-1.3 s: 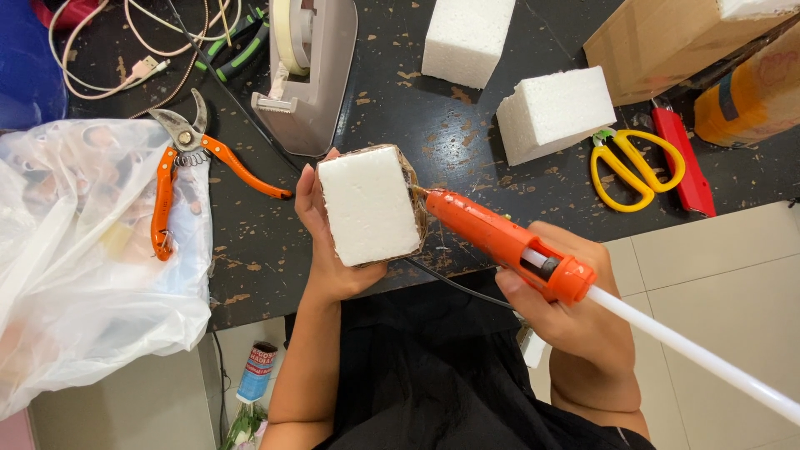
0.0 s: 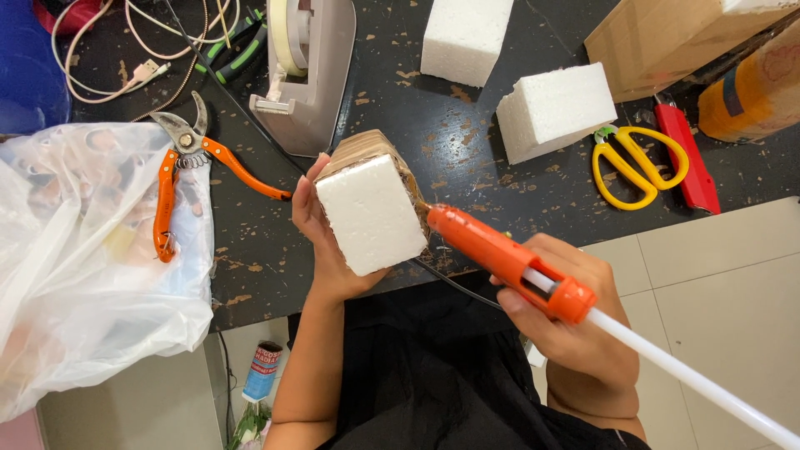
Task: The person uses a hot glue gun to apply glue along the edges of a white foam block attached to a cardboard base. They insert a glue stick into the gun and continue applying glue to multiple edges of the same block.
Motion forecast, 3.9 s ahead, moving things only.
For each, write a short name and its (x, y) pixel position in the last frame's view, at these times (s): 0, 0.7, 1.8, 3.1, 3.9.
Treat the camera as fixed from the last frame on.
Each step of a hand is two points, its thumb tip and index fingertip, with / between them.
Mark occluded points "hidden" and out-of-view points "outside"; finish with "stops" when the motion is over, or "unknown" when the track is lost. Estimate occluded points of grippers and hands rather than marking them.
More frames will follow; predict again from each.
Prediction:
orange hot glue gun with white glue stick: (508, 260) (522, 254) (493, 276) (529, 270) (501, 279)
white foam block in cardboard base: (370, 209) (364, 204) (355, 181) (359, 182) (364, 178)
left hand: (398, 261)/(304, 181) (387, 252)/(303, 173) (380, 225)/(272, 190) (388, 230)/(274, 189) (392, 235)/(281, 181)
right hand: (499, 290)/(497, 285) (509, 286)/(498, 277) (490, 308)/(476, 289) (522, 299)/(511, 290) (491, 309)/(491, 311)

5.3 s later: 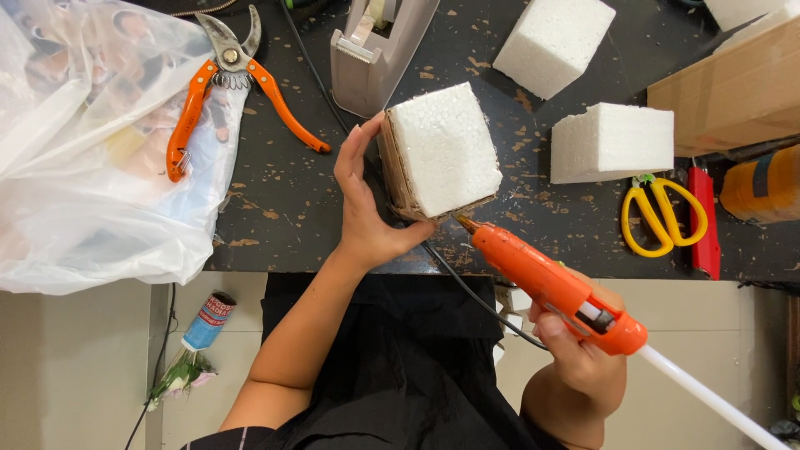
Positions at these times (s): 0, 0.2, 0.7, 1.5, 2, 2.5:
orange hot glue gun with white glue stick: (556, 288) (556, 289) (556, 296) (557, 296) (569, 298) (560, 294)
left hand: (437, 212)/(360, 130) (440, 212)/(360, 133) (442, 217)/(360, 139) (441, 212)/(358, 147) stops

